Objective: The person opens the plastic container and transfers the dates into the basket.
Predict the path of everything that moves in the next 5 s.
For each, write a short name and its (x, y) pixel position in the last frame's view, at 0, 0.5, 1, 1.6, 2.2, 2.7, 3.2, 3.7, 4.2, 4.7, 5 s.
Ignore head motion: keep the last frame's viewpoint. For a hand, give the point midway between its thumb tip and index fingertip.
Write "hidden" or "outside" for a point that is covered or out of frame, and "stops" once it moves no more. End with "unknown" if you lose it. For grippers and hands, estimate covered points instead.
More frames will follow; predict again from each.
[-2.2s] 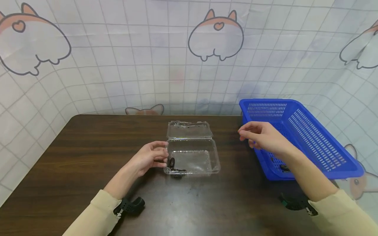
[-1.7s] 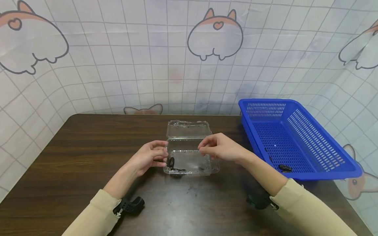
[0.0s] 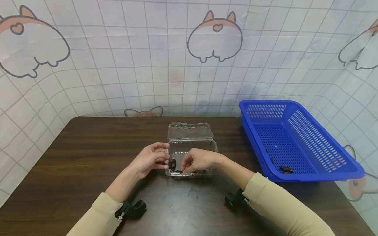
dark brown date: hidden (183, 174) (186, 174) (189, 173) (190, 173) (190, 159) (205, 146) (225, 136) (241, 131) (258, 131) (265, 135)
right hand: (183, 171) (184, 171) (187, 171) (190, 172) (191, 171) (192, 158) (205, 145) (224, 137) (239, 132) (255, 131) (262, 136)

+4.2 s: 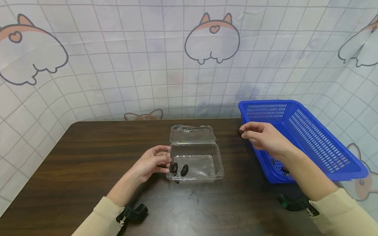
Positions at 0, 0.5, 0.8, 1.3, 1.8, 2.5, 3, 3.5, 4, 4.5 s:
dark brown date: (240, 132) (258, 132) (265, 136) (273, 144) (276, 149) (282, 170) stops
right hand: (239, 133) (254, 132) (262, 136) (269, 144) (273, 148) (263, 144) (224, 147) (196, 155) (188, 164) (185, 168)

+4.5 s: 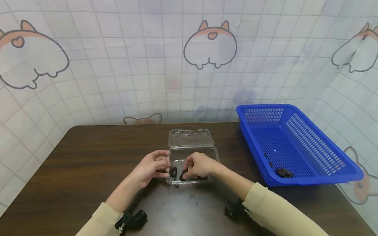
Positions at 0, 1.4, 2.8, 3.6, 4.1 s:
dark brown date: (183, 175) (182, 169) (205, 143) (228, 136) (246, 135)
right hand: (183, 171) (182, 168) (203, 141) (225, 134) (244, 133)

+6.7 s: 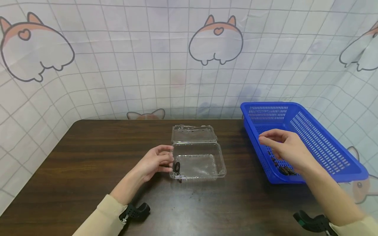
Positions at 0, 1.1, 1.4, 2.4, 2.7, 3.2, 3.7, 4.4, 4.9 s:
dark brown date: (177, 167) (177, 167) (177, 167) (179, 166) (179, 165) (178, 164) (181, 159) (186, 157) (193, 154)
right hand: (256, 138) (194, 154) (187, 160) (180, 164) (180, 164) (179, 163) (180, 158) (185, 155) (191, 153)

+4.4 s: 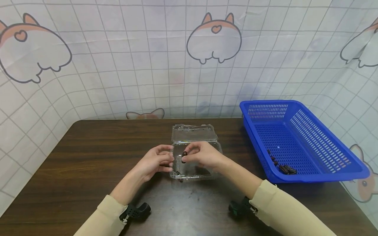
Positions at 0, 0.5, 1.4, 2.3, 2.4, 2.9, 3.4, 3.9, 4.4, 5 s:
dark brown date: (184, 157) (191, 153) (212, 143) (245, 133) (250, 133) (268, 137) (275, 149) hidden hidden hidden
right hand: (184, 155) (189, 153) (210, 143) (242, 132) (246, 132) (264, 134) (273, 145) (249, 140) (202, 153) (180, 165)

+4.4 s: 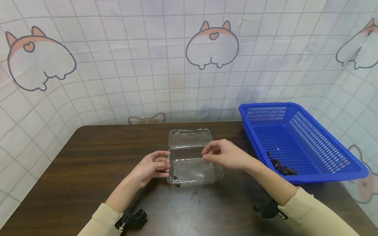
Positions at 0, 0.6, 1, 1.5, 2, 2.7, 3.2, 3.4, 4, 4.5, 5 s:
dark brown date: (176, 180) (176, 180) (176, 180) (178, 177) (180, 176) (184, 165) (188, 157) (191, 155) (199, 150) (203, 151) (208, 151)
right hand: (202, 156) (181, 168) (177, 173) (179, 177) (181, 176) (182, 161) (186, 153) (188, 150) (196, 146) (200, 147) (206, 148)

